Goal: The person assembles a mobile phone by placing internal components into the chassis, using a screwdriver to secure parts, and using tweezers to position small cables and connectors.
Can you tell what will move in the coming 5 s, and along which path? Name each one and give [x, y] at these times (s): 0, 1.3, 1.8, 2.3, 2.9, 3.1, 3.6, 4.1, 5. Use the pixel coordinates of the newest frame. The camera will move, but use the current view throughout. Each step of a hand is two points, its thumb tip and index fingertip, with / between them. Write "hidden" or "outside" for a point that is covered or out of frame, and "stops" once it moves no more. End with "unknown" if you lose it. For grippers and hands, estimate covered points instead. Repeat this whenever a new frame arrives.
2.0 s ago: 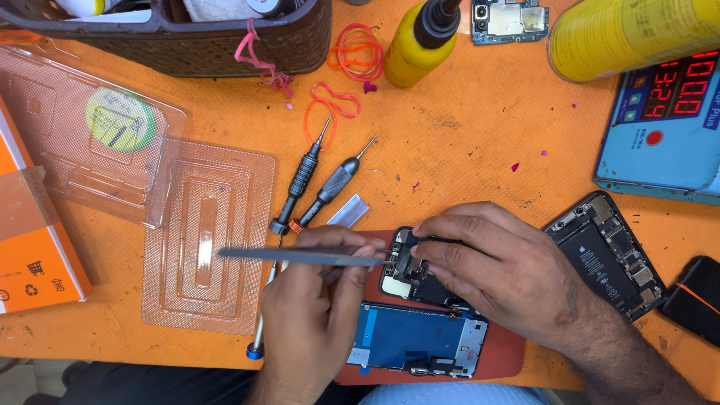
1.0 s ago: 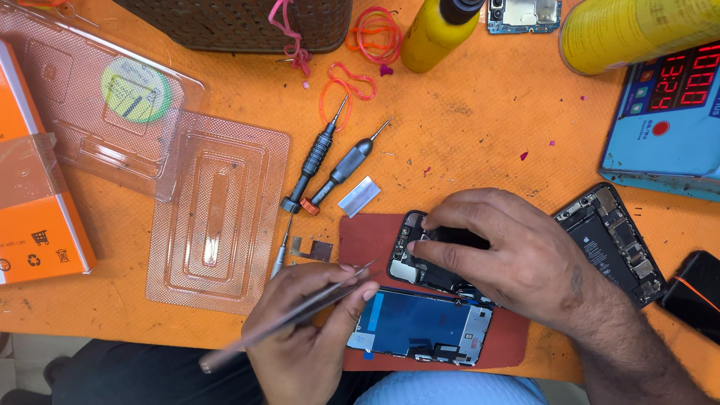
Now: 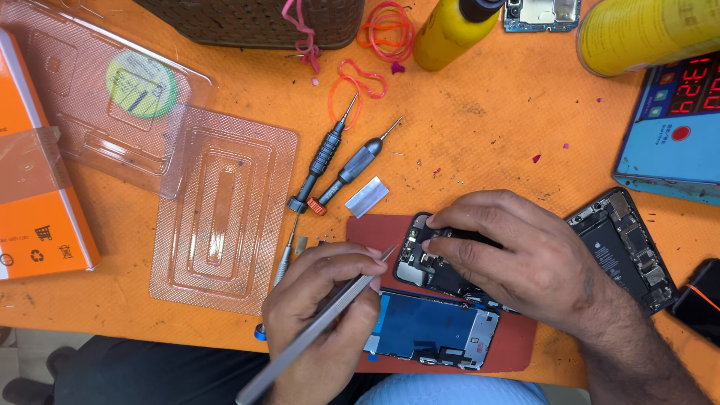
metal tweezers: [317, 326] [323, 308] [320, 301] [321, 314] stops
left hand: [370, 286]/[374, 264] [381, 272]/[373, 264] stops

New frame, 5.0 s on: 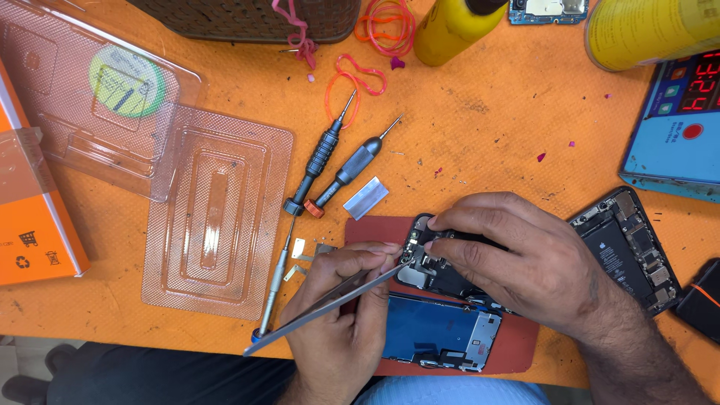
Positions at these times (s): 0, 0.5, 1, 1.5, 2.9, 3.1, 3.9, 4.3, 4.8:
metal tweezers: [326, 308] [325, 304] [282, 309] [321, 351] [372, 316] [373, 313] [376, 305] stops
left hand: [382, 268]/[376, 258] [379, 267]/[376, 257] [364, 275]/[333, 254] [373, 289]/[358, 262] [411, 267]/[398, 257] [411, 268]/[399, 260] [411, 268]/[402, 258] [415, 266]/[404, 263] [418, 268]/[406, 262]
right hand: [448, 268]/[434, 242] [451, 267]/[438, 241] [454, 264]/[438, 241] [459, 260]/[444, 239] [457, 258]/[448, 231] stops

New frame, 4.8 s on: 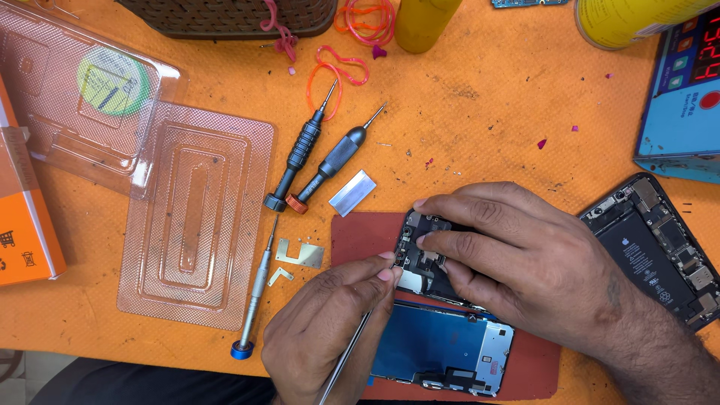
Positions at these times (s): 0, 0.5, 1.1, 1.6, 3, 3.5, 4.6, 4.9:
metal tweezers: [357, 332] [356, 335] [352, 340] [332, 339] [326, 332] [327, 333] [325, 332] [327, 327]
left hand: [398, 284]/[384, 278] [398, 283]/[384, 278] [392, 287]/[380, 279] [379, 292]/[366, 274] [372, 299]/[348, 275] [365, 304]/[344, 278] [360, 301]/[339, 278] [361, 300]/[343, 277]
right hand: [445, 267]/[431, 242] [444, 268]/[430, 243] [443, 282]/[420, 226] [437, 288]/[434, 229] [457, 288]/[422, 251] [459, 283]/[427, 249] [445, 267]/[416, 235] [440, 270]/[426, 234]

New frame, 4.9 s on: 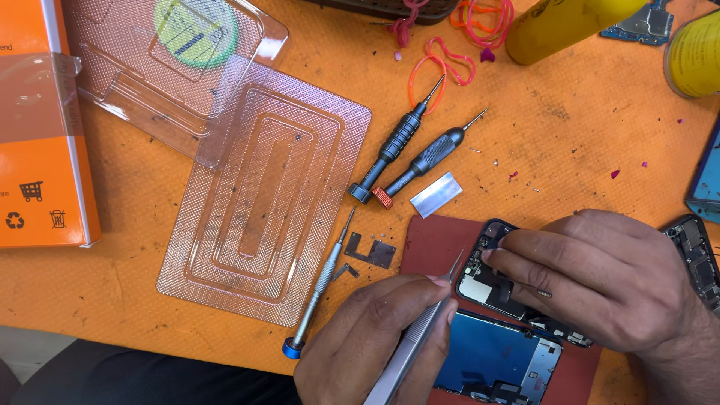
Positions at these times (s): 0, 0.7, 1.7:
metal tweezers: [413, 335] [468, 315] [475, 295]
left hand: [447, 311]/[435, 286] [468, 309]/[464, 305] [481, 313]/[475, 312]

